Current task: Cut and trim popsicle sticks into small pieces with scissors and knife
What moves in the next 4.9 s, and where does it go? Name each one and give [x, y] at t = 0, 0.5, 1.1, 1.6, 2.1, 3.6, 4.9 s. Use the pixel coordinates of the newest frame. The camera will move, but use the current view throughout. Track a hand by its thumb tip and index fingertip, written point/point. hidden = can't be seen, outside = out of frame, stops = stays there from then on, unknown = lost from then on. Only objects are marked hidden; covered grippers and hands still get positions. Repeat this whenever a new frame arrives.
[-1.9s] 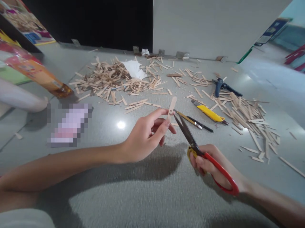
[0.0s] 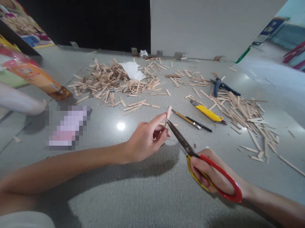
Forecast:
scissors with red and yellow handles: [197, 158] [197, 157] [198, 151] [193, 146] [195, 142] [198, 143] [194, 146]
wooden popsicle stick: [168, 117] [167, 118] [168, 117] [164, 116] [162, 115] [166, 117] [165, 116]
left hand: [167, 131]/[174, 121] [164, 130]/[170, 123] [162, 126]/[169, 119] [171, 125]/[169, 117] [165, 122]/[167, 119] [165, 121]/[164, 120] [165, 121]/[164, 121]
right hand: [181, 159]/[202, 182] [181, 159]/[202, 182] [184, 152]/[207, 175] [185, 146]/[196, 165] [181, 143]/[204, 150] [184, 144]/[193, 150] [180, 151]/[199, 165]

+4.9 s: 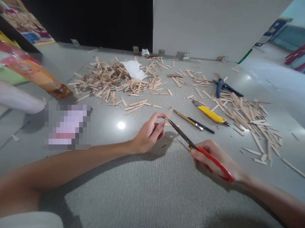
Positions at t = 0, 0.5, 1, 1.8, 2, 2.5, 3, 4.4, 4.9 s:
scissors with red and yellow handles: [197, 148] [192, 145] [193, 141] [191, 140] [190, 139] [196, 148] [195, 148] [193, 149] [196, 148]
left hand: [168, 122]/[166, 121] [166, 117]/[160, 127] [167, 120]/[165, 129] [165, 122]/[160, 131] [160, 119]/[165, 127] [161, 122]/[161, 129] [163, 123]/[163, 131] [165, 125]/[160, 134] [170, 119]/[163, 132]
right hand: [183, 153]/[201, 168] [183, 146]/[197, 154] [184, 143]/[194, 147] [186, 140]/[194, 146] [186, 140]/[194, 145] [181, 153]/[203, 160] [181, 154]/[202, 159] [179, 151]/[205, 157] [182, 150]/[206, 157]

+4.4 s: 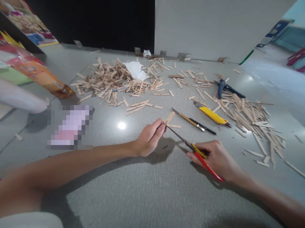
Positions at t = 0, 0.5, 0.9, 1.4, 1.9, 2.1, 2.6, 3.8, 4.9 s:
wooden popsicle stick: [169, 119] [173, 115] [175, 114] [174, 113] [174, 116] [174, 116] [174, 116] [175, 111] [180, 117]
left hand: [167, 125]/[162, 135] [173, 120]/[164, 133] [175, 119]/[167, 133] [173, 120]/[169, 130] [173, 121]/[169, 132] [172, 122]/[169, 132] [175, 121]/[170, 132] [171, 120]/[172, 128] [170, 123]/[171, 133]

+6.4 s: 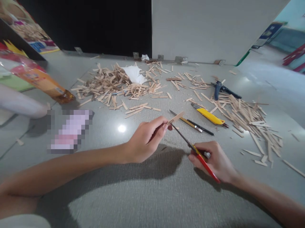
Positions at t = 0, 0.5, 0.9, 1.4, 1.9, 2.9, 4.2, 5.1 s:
scissors with red and yellow handles: [195, 151] [195, 151] [194, 151] [194, 151] [197, 153] [198, 162] [196, 163] [195, 164]
wooden popsicle stick: [175, 118] [175, 119] [175, 120] [175, 119] [178, 118] [169, 117] [170, 120] [166, 122]
left hand: [168, 124]/[170, 134] [167, 125]/[168, 134] [168, 126]/[169, 135] [168, 124]/[168, 134] [173, 126]/[169, 140] [169, 128]/[173, 125] [165, 133]/[170, 130] [169, 134]/[168, 133]
right hand: [184, 155]/[204, 161] [182, 156]/[204, 161] [182, 154]/[205, 160] [181, 152]/[203, 160] [188, 153]/[206, 165] [194, 167]/[202, 179] [183, 165]/[203, 185] [182, 163]/[200, 188]

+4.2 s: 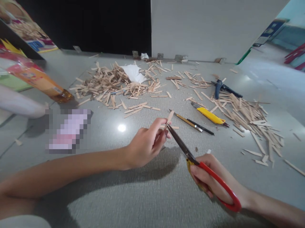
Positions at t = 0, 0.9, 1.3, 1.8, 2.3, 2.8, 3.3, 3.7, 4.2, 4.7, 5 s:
scissors with red and yellow handles: [196, 163] [195, 164] [194, 163] [196, 158] [198, 147] [193, 135] stops
wooden popsicle stick: [169, 120] [166, 122] [167, 122] [168, 123] [163, 119] [162, 125] [163, 120] [166, 121] [168, 125] stops
left hand: [164, 133]/[169, 130] [169, 134]/[167, 133] [168, 134]/[168, 131] [164, 130]/[167, 131] [164, 124]/[164, 129] [165, 124]/[160, 134] [164, 126]/[166, 124] [164, 126]/[164, 133] [165, 124]/[162, 136] [164, 125]/[163, 134] [164, 128]/[163, 135]
right hand: [183, 166]/[203, 186] [181, 163]/[200, 189] [179, 163]/[201, 188] [184, 156]/[204, 184] [184, 147]/[201, 170] [187, 137]/[198, 147] [187, 138]/[199, 147] [187, 138]/[199, 148] [187, 138]/[197, 147] stops

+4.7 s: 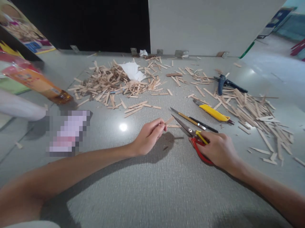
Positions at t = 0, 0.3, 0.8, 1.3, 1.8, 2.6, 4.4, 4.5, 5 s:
scissors with red and yellow handles: [194, 135] [194, 135] [194, 135] [193, 137] [193, 137] [192, 138] hidden [234, 110] [236, 113]
wooden popsicle stick: [168, 122] [168, 122] [169, 122] [164, 115] [167, 117] [166, 119] [162, 129] [163, 128] [160, 120]
left hand: [166, 124]/[165, 133] [166, 127]/[165, 134] [166, 124]/[164, 134] [166, 122]/[166, 121] [167, 127]/[169, 122] [166, 127]/[169, 120] [171, 131]/[166, 131] [171, 131]/[166, 133] [170, 127]/[165, 111]
right hand: [191, 137]/[200, 145] [190, 137]/[199, 145] [190, 137]/[200, 145] [191, 137]/[198, 138] [192, 140]/[200, 140] [192, 143]/[201, 144] unknown

